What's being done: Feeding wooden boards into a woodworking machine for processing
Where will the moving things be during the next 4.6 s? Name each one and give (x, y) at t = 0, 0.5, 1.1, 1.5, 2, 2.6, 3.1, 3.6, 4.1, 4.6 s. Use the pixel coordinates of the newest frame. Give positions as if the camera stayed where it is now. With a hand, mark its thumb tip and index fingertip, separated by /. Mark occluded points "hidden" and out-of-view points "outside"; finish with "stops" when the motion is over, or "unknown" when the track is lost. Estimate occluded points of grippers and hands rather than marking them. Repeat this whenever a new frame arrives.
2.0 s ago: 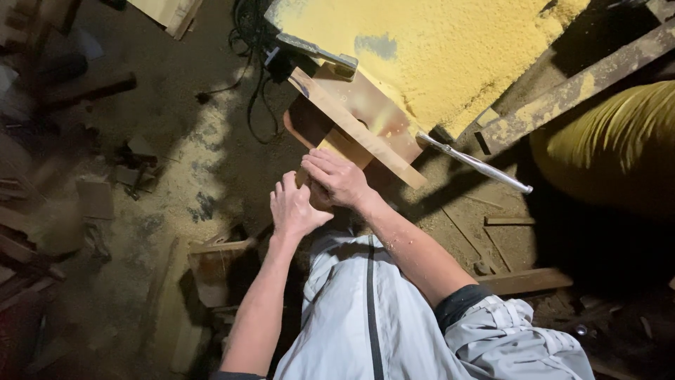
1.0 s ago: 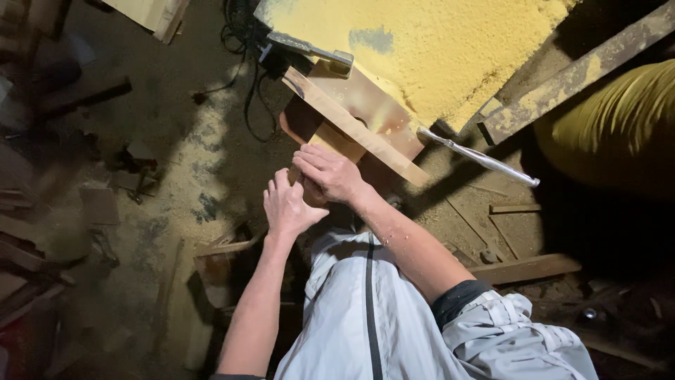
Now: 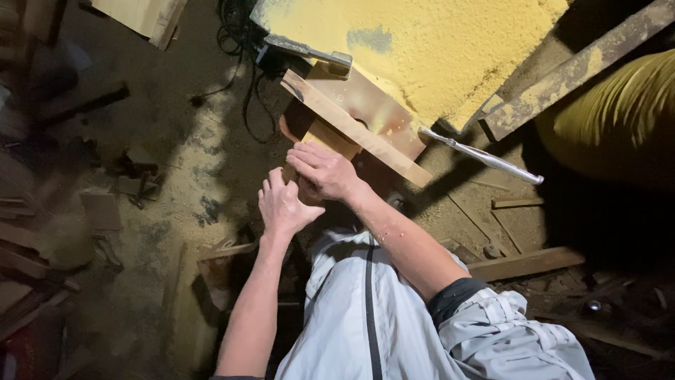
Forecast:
wooden board with grooved ends: (315, 160) (313, 159) (311, 158) (310, 158) (298, 151) (264, 279) (311, 338) (349, 234) (362, 201) (366, 199)
left hand: (323, 205)/(297, 187) (320, 203)/(295, 184) (318, 204)/(293, 181) (316, 202)/(292, 180) (305, 199)/(281, 183) (291, 295)/(250, 277) (274, 305)/(298, 286) (320, 249)/(329, 235) (344, 230)/(337, 215) (356, 237)/(352, 195)
right hand: (302, 175)/(289, 158) (299, 173)/(287, 157) (297, 174)/(283, 155) (295, 172)/(282, 155) (283, 166)/(270, 149) (285, 328)/(294, 309) outside/(341, 353) (353, 276)/(333, 242) (362, 235)/(348, 208) (369, 220)/(354, 204)

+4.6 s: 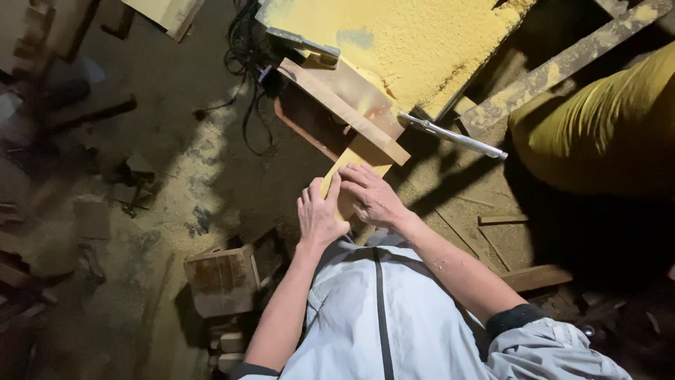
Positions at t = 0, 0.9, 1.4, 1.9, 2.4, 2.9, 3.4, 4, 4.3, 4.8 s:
wooden board with grooved ends: (350, 179) (338, 168) (336, 166) (334, 166) (333, 164) (331, 163) (330, 161) (327, 159) stops
left hand: (340, 218)/(337, 173) (339, 202)/(321, 195) (338, 200)/(317, 192) (337, 199)/(316, 192) (333, 197)/(315, 189) (332, 197)/(312, 187) (330, 195)/(311, 187) (329, 193)/(309, 183) stops
right hand: (353, 202)/(339, 184) (324, 177)/(315, 161) (322, 173)/(311, 158) (321, 172)/(310, 158) (319, 172)/(308, 157) (317, 170)/(307, 155) (316, 169)/(305, 153) (311, 166)/(303, 152) stops

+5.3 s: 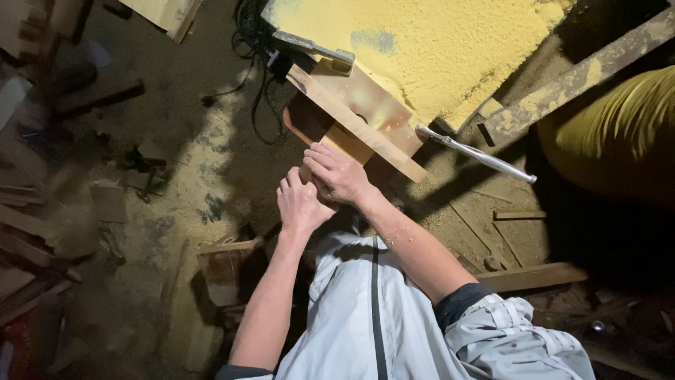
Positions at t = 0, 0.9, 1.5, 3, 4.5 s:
wooden board with grooved ends: (331, 166) (327, 162) (325, 160) (320, 156) (318, 154)
left hand: (335, 203)/(313, 189) (331, 199)/(308, 183) (331, 197)/(305, 185) (326, 193)/(300, 179) (323, 191)/(298, 180)
right hand: (315, 174)/(305, 160) (309, 169)/(300, 156) (305, 168)/(296, 153) (301, 164)/(291, 149) (298, 161)/(288, 147)

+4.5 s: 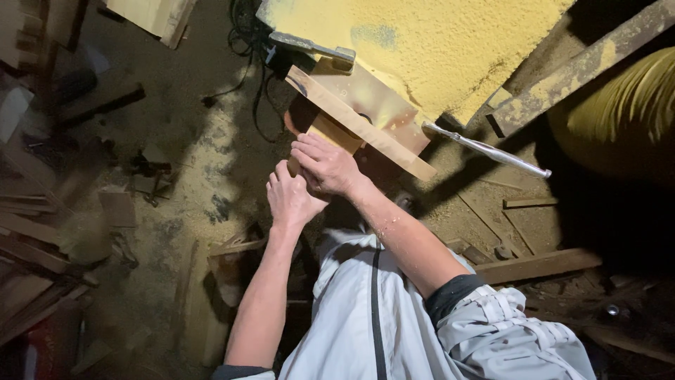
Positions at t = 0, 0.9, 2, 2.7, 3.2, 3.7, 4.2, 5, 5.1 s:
wooden board with grooved ends: (322, 157) (319, 155) (311, 148) (204, 207) (225, 276) (167, 166) outside outside outside
left hand: (328, 195)/(302, 184) (328, 194)/(300, 180) (319, 187)/(293, 172) (241, 253)/(196, 226) (233, 253)/(232, 229) (197, 203)/(125, 175) outside outside outside
right hand: (301, 166)/(291, 152) (299, 164)/(289, 150) (291, 159)/(281, 145) (187, 272)/(197, 264) (209, 361)/(236, 345) (193, 252)/(207, 251) (148, 176)/(147, 174) (168, 134)/(167, 137) (156, 127)/(158, 130)

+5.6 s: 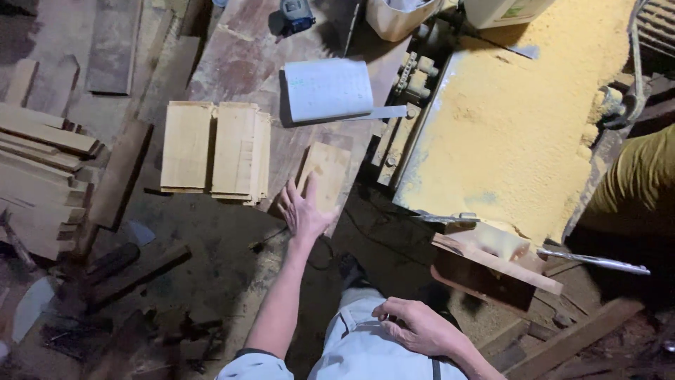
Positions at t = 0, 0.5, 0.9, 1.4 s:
plain wooden board: (322, 184) (340, 304) outside outside
left hand: (337, 209)/(312, 173) (313, 324)/(336, 299) outside outside
right hand: (384, 323)/(376, 320) (424, 362)/(413, 355) outside outside

